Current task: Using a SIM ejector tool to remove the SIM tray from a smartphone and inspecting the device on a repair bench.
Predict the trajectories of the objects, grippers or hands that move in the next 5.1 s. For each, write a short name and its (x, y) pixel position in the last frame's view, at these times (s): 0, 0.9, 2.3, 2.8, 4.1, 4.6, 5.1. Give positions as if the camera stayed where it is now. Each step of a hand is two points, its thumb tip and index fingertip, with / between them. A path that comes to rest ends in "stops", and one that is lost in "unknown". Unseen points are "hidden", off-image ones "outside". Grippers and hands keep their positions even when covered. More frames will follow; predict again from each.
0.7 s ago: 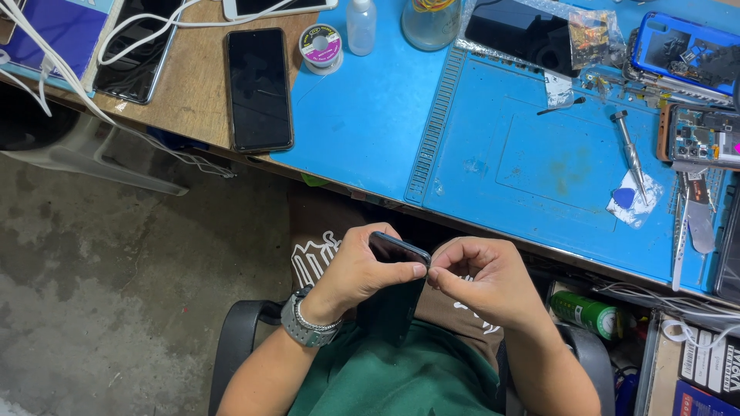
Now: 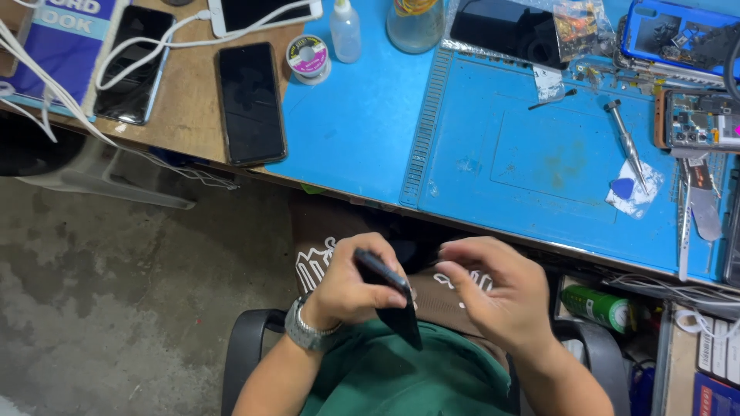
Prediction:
dark smartphone with blue-gray back: (388, 296) (396, 311) (388, 285) (393, 287) (361, 247) (391, 151) outside
left hand: (407, 303)/(391, 273) (427, 390)/(399, 333) (336, 263)/(423, 231) (335, 267)/(424, 223) (288, 210)/(374, 194) (356, 158)/(406, 119) unknown
right hand: (441, 270)/(445, 270) (432, 361)/(431, 355) (407, 325)/(395, 303) (419, 325)/(406, 321) (373, 301)/(385, 240) (431, 156)/(429, 142) unknown

